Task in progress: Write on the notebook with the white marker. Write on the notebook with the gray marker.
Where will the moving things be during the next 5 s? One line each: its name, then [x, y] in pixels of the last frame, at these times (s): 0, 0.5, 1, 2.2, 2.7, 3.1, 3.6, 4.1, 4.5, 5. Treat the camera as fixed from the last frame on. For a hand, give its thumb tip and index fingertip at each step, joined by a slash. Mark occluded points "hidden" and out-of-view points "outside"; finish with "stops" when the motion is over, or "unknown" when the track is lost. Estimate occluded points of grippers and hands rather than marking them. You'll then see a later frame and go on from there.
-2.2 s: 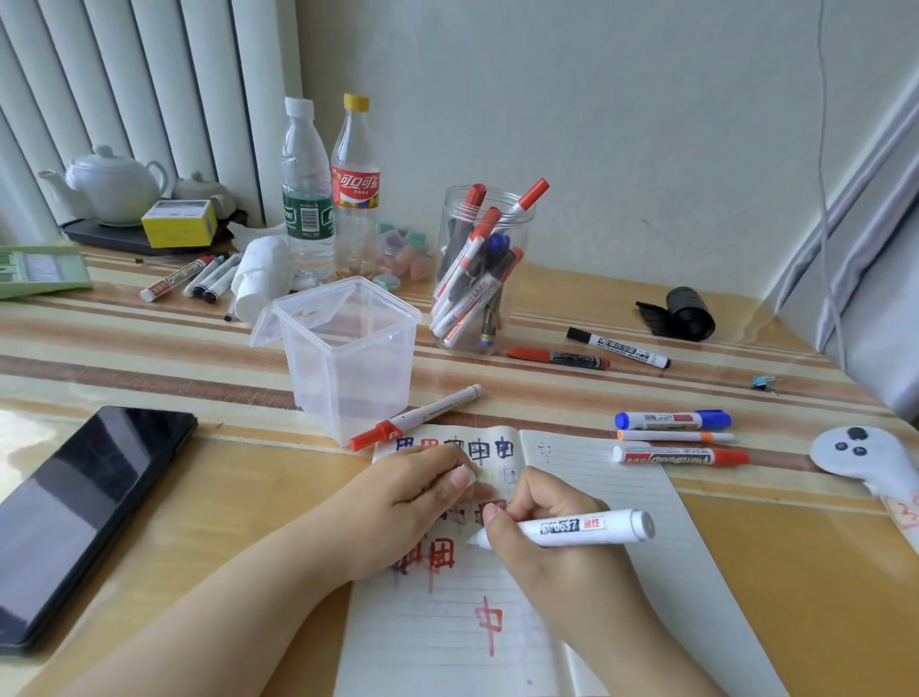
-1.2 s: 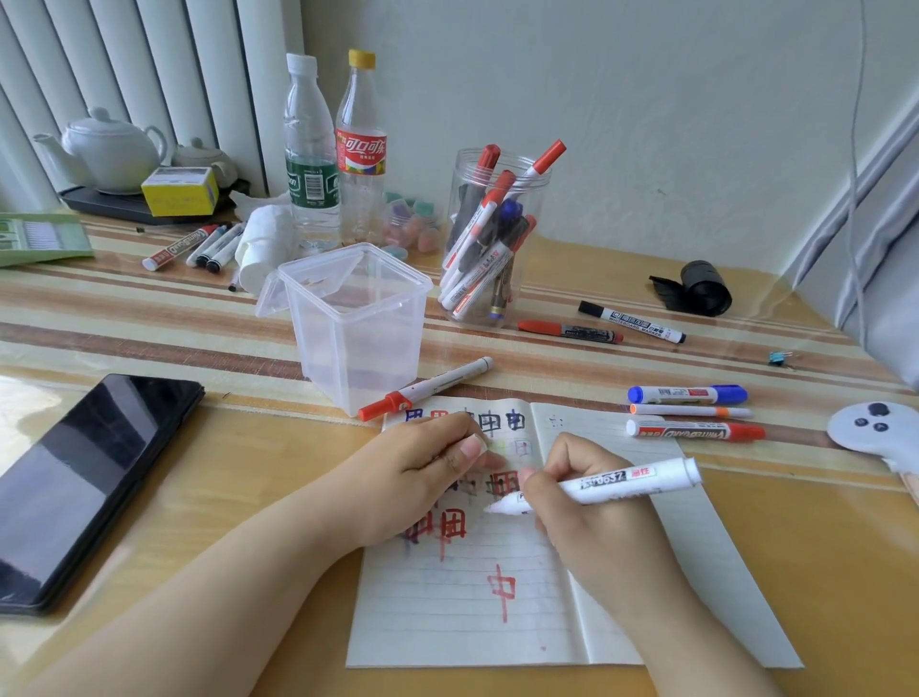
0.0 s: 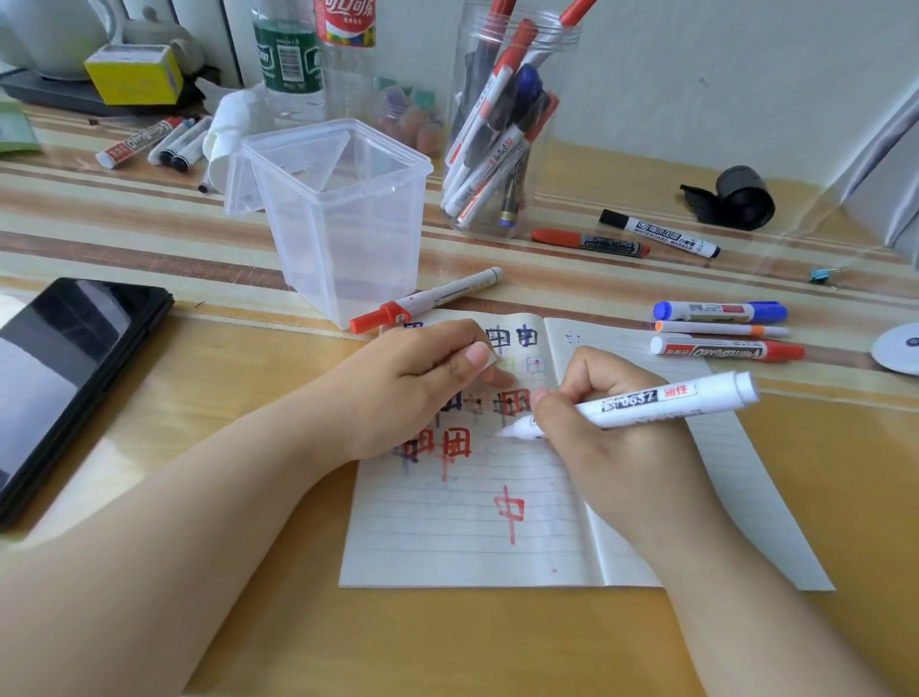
white marker: [632, 408] [635, 409] [725, 379] [629, 353] [487, 300] [490, 318] outside [565, 3] [569, 12] [569, 12]
white marker cap: hidden hidden [476, 352] [501, 352] [428, 305] [463, 312] outside outside outside outside
left hand: [491, 340]/[486, 379] [489, 343]/[491, 374] [509, 363]/[505, 359] [536, 359]/[532, 365] [465, 306]/[444, 324] [521, 335]/[507, 321] [542, 120]/[546, 102] [564, 109]/[570, 92] [587, 226]/[593, 208] [537, 261]/[540, 246]
right hand: [530, 388]/[576, 430] [540, 402]/[588, 437] [631, 340]/[657, 386] [573, 301]/[578, 353] [611, 323]/[594, 306] [494, 347]/[475, 312] outside outside [679, 194]/[661, 182] [587, 223]/[580, 215]

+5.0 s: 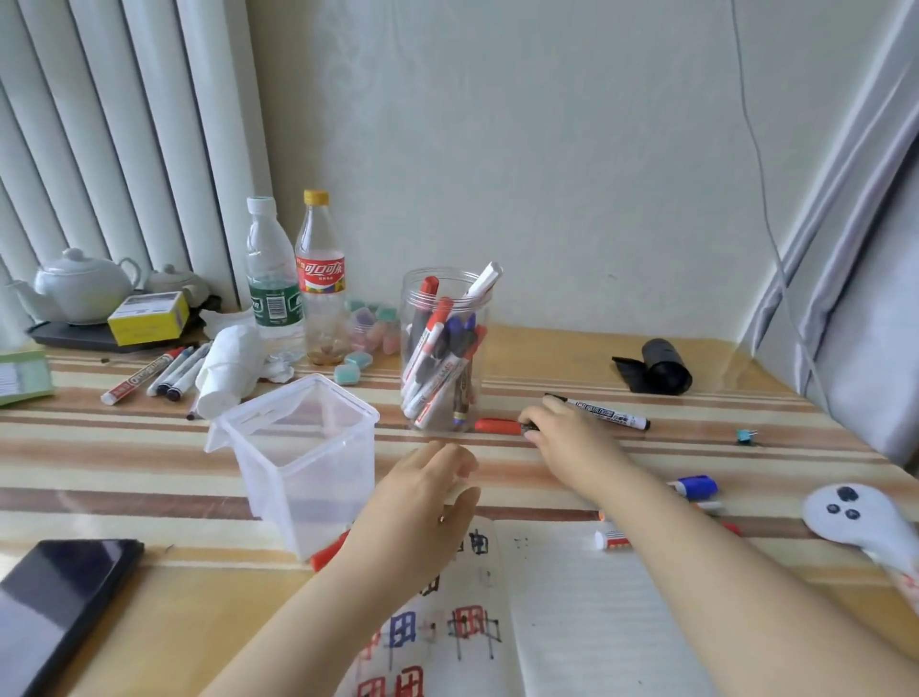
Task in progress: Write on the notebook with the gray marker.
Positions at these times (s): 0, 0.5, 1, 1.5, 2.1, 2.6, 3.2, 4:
gray marker with red end: [523, 427] [493, 586] [548, 616] [588, 623] [570, 656] [569, 654] [558, 657] [613, 676]
slim red marker cap: [497, 425] [484, 580] [371, 595] [422, 559] outside outside outside [449, 671]
left hand: [473, 482]/[475, 467] [491, 586]/[485, 584] [382, 607]/[391, 615] [433, 573]/[433, 552] outside outside outside outside
right hand: [524, 421]/[519, 410] [537, 652]/[528, 624] [534, 617]/[497, 514] [525, 583]/[514, 597] [488, 635]/[510, 677] [499, 627]/[545, 677] [489, 630]/[531, 675] [551, 644]/[585, 687]

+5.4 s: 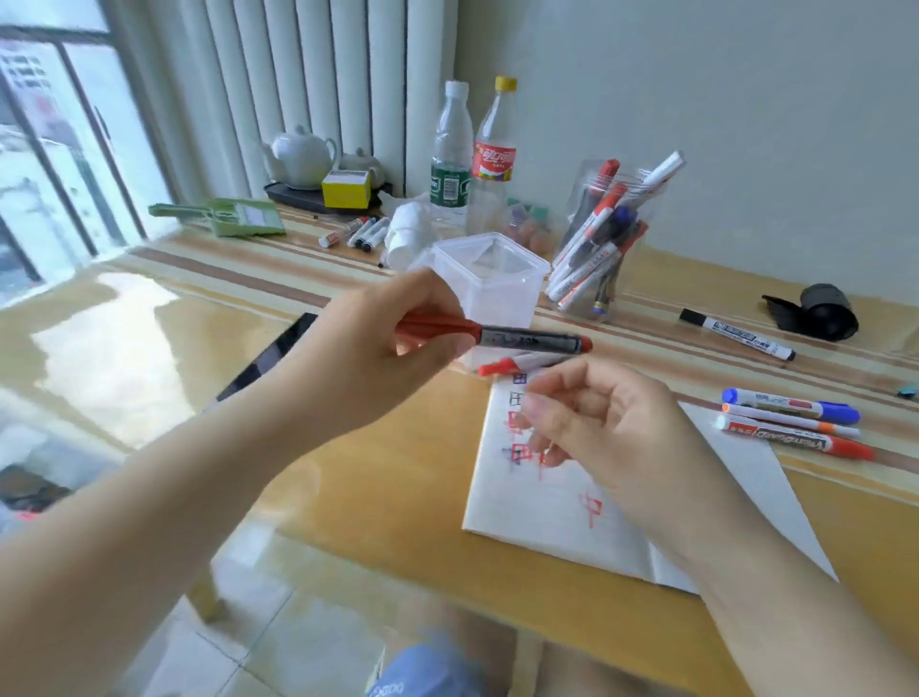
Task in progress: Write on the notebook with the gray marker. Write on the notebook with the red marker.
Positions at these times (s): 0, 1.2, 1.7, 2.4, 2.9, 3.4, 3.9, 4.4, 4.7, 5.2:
red marker with white barrel: [790, 437] [790, 437] [790, 437] [756, 394] [636, 401] [590, 402] [700, 439] [702, 457] [706, 474] [699, 483]
wide red marker cap: [852, 450] [852, 450] [852, 450] [752, 429] [606, 374] [584, 371] [557, 348] [569, 459] [560, 530] [568, 531]
left hand: [475, 344]/[463, 330] outside [663, 377]/[686, 363] [660, 369]/[672, 358] [625, 376]/[612, 359] [596, 371]/[600, 381] [573, 356]/[567, 350] [585, 463]/[586, 467] [560, 511]/[583, 508] [565, 512]/[583, 502]
right hand: [520, 402]/[525, 399] outside [717, 393]/[709, 397] [772, 373]/[766, 371] [648, 380]/[644, 355] [608, 387]/[590, 351] [672, 371]/[639, 363] [660, 401]/[629, 425] [619, 419]/[626, 450] [624, 434]/[649, 465]

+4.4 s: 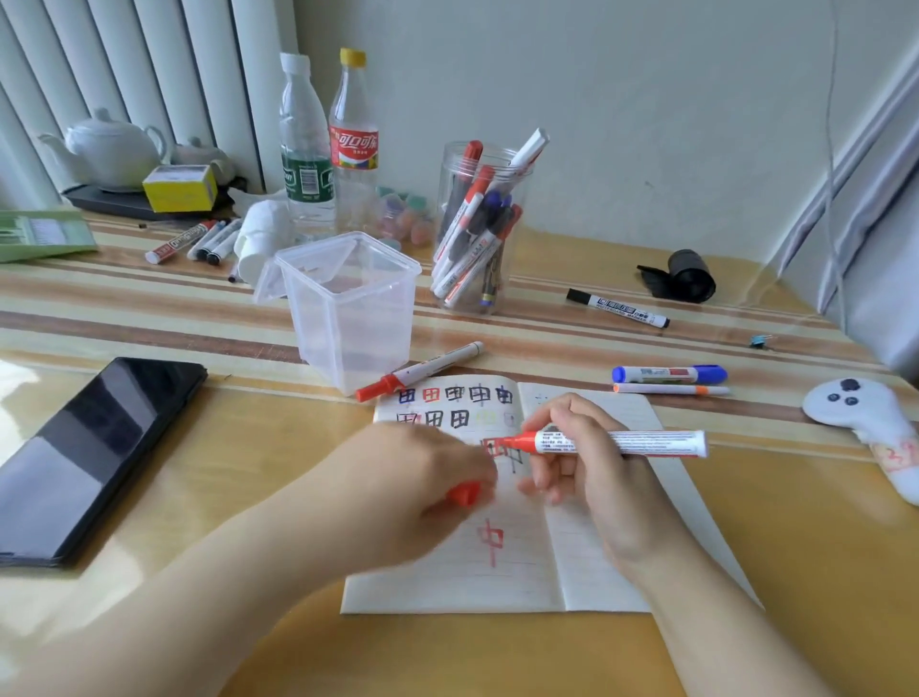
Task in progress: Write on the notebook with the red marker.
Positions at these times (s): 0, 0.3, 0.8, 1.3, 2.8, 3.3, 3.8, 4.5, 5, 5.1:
red marker with white barrel: [603, 443] [593, 455] [591, 467] [595, 465] [607, 467] [642, 465] [624, 475] [577, 468] [562, 373] [565, 322]
wide red marker cap: [464, 493] [465, 570] [474, 568] [477, 572] [473, 571] [460, 513] [474, 491] [488, 498] [523, 446] [568, 397]
left hand: [479, 497]/[483, 497] [461, 555]/[488, 538] [467, 554]/[490, 529] [468, 553]/[490, 524] [462, 560]/[489, 534] [475, 546]/[486, 499] [467, 509]/[473, 484] [516, 506]/[490, 518] [508, 441]/[486, 458] [500, 389]/[485, 393]
right hand: [551, 410]/[523, 439] [512, 437]/[523, 470] [520, 450]/[550, 479] [520, 448]/[556, 481] [537, 463]/[569, 486] [563, 437]/[595, 476] [545, 461]/[565, 489] [494, 472]/[525, 496] [536, 389]/[515, 407] [558, 338]/[540, 351]

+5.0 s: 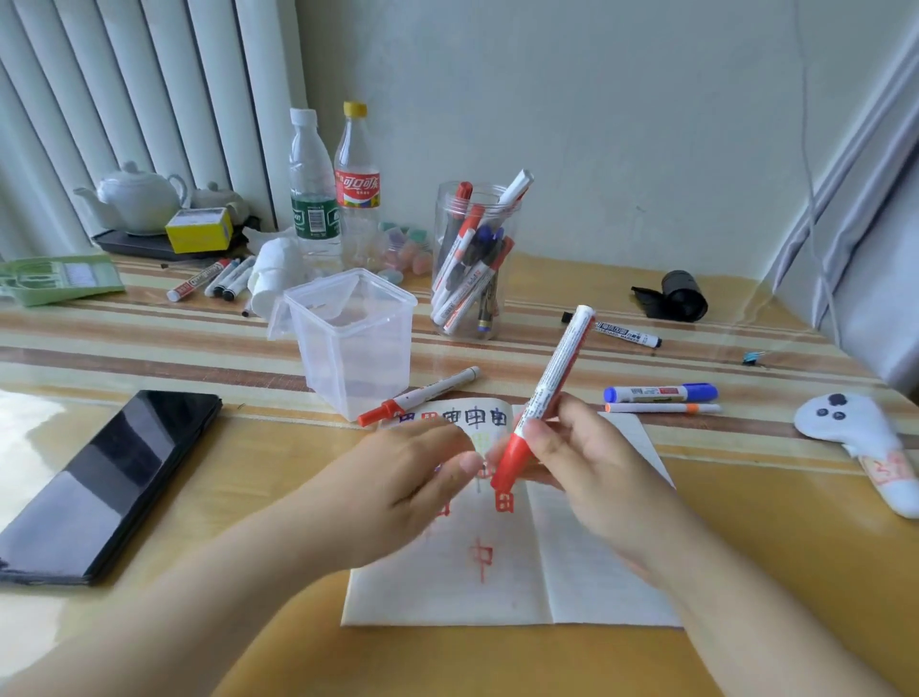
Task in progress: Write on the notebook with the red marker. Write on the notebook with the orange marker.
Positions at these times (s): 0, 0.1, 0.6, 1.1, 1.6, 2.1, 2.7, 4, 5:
red marker with white barrel: [544, 397] [546, 349] [530, 149] [500, 194] stops
thin orange and white marker: [662, 408] [662, 408] [655, 407] [647, 407] [640, 406] [644, 411] [539, 390] [568, 524] [485, 518]
wide red marker cap: [510, 466] [551, 419] [566, 122] [506, 188] stops
small translucent marker cap: hidden hidden hidden hidden hidden hidden hidden [407, 470] [358, 481]
left hand: [489, 461]/[475, 478] [485, 413]/[474, 417] [496, 241]/[501, 233] [502, 289]/[497, 301] [570, 408]/[565, 409] [558, 430]/[562, 427] [478, 390]/[479, 393] [419, 473]/[410, 482] [367, 483]/[385, 484]
right hand: [519, 412]/[502, 429] [539, 364]/[524, 376] [533, 136]/[547, 130] [516, 162]/[528, 114] [648, 404]/[627, 386] [648, 399]/[648, 404] [583, 379]/[609, 351] [525, 475]/[483, 475] [400, 508]/[436, 529]

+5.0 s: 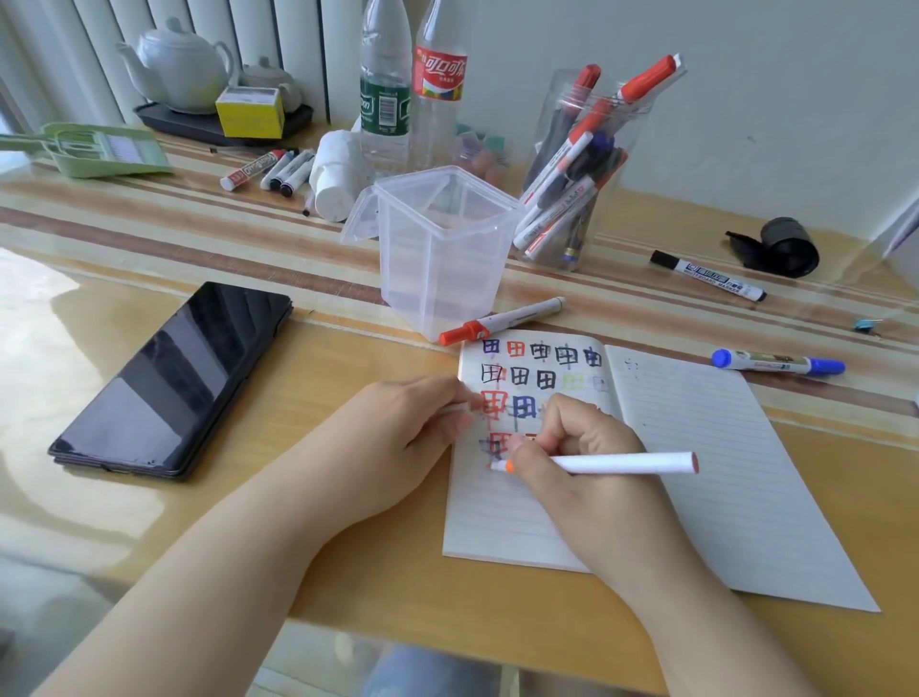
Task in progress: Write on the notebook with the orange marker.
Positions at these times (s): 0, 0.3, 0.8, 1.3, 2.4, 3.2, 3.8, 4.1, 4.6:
thin orange and white marker: [597, 464] [586, 468] [598, 467] [600, 469] [759, 406] [804, 426] [669, 332] [636, 246] outside
small translucent marker cap: [457, 408] [455, 409] [452, 410] [450, 411] [516, 385] [633, 421] [710, 169] [743, 58] outside
left hand: [470, 411]/[483, 414] [471, 415]/[486, 421] [471, 415]/[488, 420] [471, 416]/[482, 428] [548, 398]/[554, 379] [668, 434]/[628, 456] [610, 331]/[574, 372] [653, 242]/[618, 264] [671, 73]/[676, 62]
right hand: [511, 442]/[552, 470] [494, 440]/[540, 468] [515, 439]/[559, 466] [511, 446]/[555, 468] [639, 367]/[663, 410] [672, 392]/[730, 444] [660, 367]/[664, 355] [628, 272]/[639, 266] outside

